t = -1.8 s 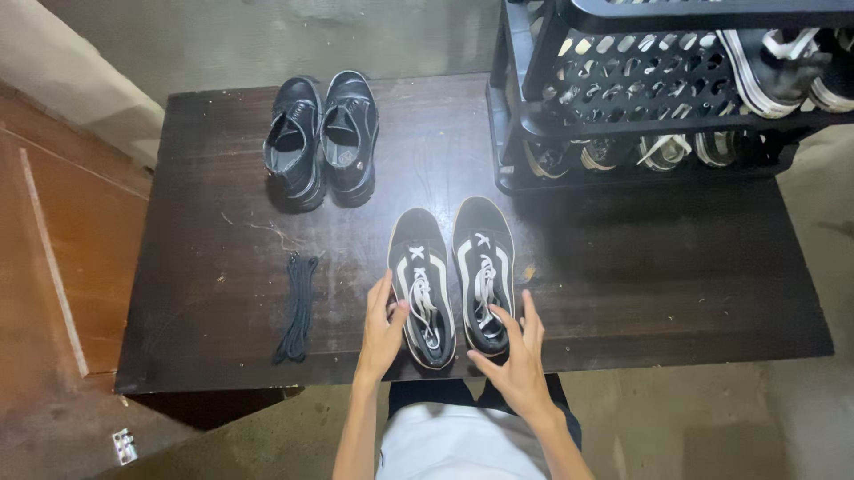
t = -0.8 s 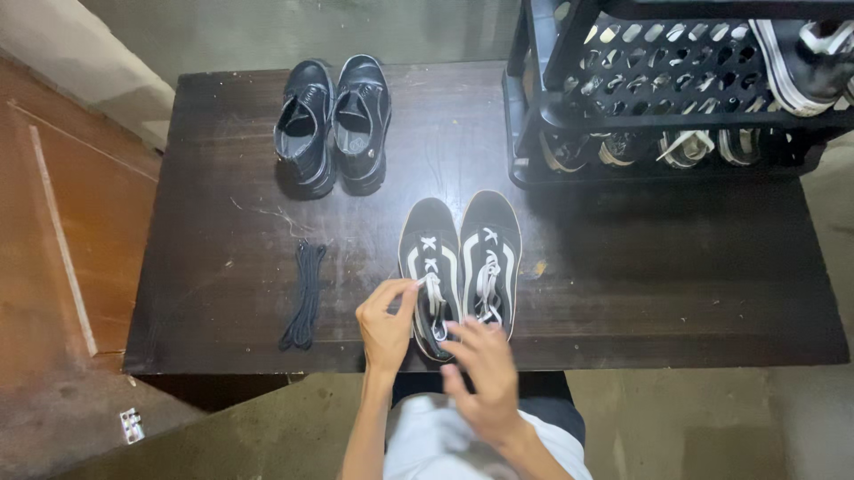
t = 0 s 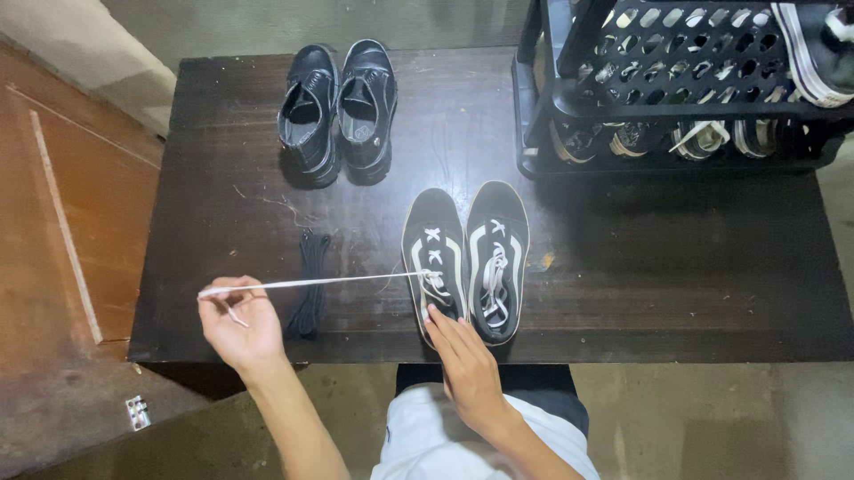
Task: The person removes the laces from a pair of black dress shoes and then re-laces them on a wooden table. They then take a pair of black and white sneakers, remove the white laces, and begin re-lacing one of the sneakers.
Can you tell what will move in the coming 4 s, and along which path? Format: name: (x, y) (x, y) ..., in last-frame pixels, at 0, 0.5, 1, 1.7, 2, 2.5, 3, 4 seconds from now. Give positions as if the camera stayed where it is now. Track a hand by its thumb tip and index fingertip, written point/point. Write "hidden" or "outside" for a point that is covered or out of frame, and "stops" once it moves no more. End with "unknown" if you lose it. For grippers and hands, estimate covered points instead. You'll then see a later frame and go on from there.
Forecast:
black and white sneaker: (435, 267) (436, 266) (438, 266) (442, 278) (447, 274) (448, 279) stops
black and white sneaker: (496, 263) (496, 263) (501, 260) (587, 261) (594, 258) stops
white shoelace: (350, 279) (348, 285) (362, 281) (371, 284) (376, 282) (415, 283) (397, 285) (429, 296)
left hand: (200, 288)/(206, 298) (204, 322)/(210, 316) (433, 292)/(415, 260) (432, 291)/(429, 272) (438, 288)/(430, 269) (418, 287)/(411, 286) (322, 297)/(312, 298) (435, 313)/(421, 323)
right hand: (452, 355)/(430, 319) (446, 351)/(437, 325) (492, 332)/(504, 318) (584, 326)/(614, 300) (470, 303)/(470, 290) (444, 300)/(445, 275) (445, 291)/(449, 281) (451, 285)/(444, 279)

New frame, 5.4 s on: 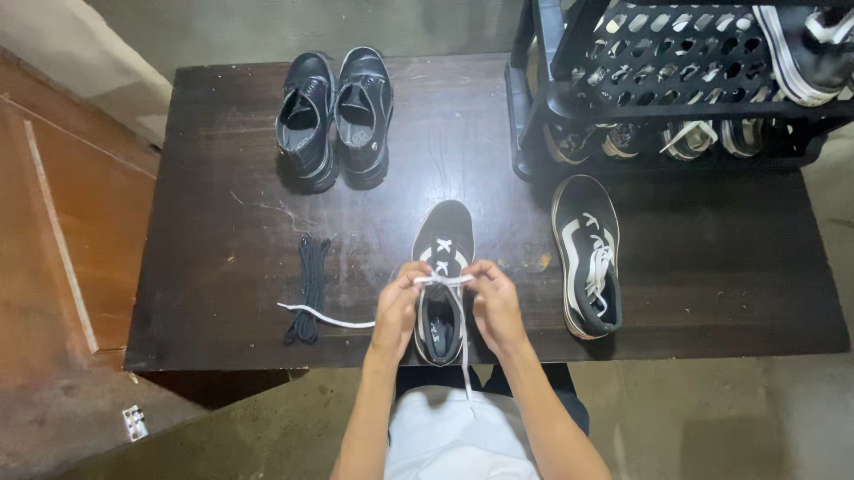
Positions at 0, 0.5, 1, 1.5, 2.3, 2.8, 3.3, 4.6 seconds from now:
white shoelace: (442, 280) (444, 281) (442, 268) stops
left hand: (419, 289)/(429, 285) (274, 308)/(282, 303) (376, 278)/(351, 257) (420, 294)/(421, 246) (437, 285)/(432, 259) (435, 268)/(431, 263) (433, 258)/(433, 258) (423, 254)/(427, 235)
right hand: (469, 280)/(469, 271) (646, 271)/(658, 260) (514, 286)/(521, 262) (469, 300)/(471, 256) (456, 297)/(456, 258) (449, 272)/(452, 266) (455, 257)/(451, 259) (464, 252)/(460, 235)

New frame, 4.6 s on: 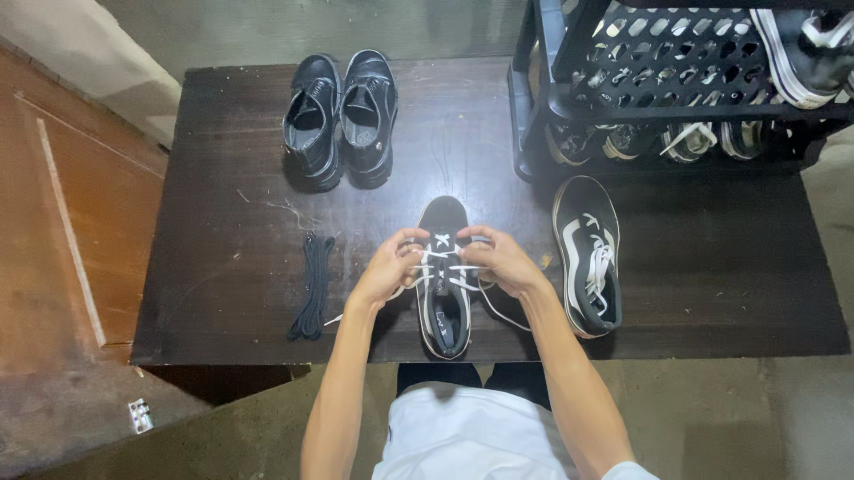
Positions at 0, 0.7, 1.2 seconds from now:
left hand: (424, 256)/(428, 237) (424, 269)/(420, 264) (421, 272)/(423, 262)
right hand: (465, 253)/(461, 237) (463, 267)/(464, 260) (459, 278)/(455, 260)

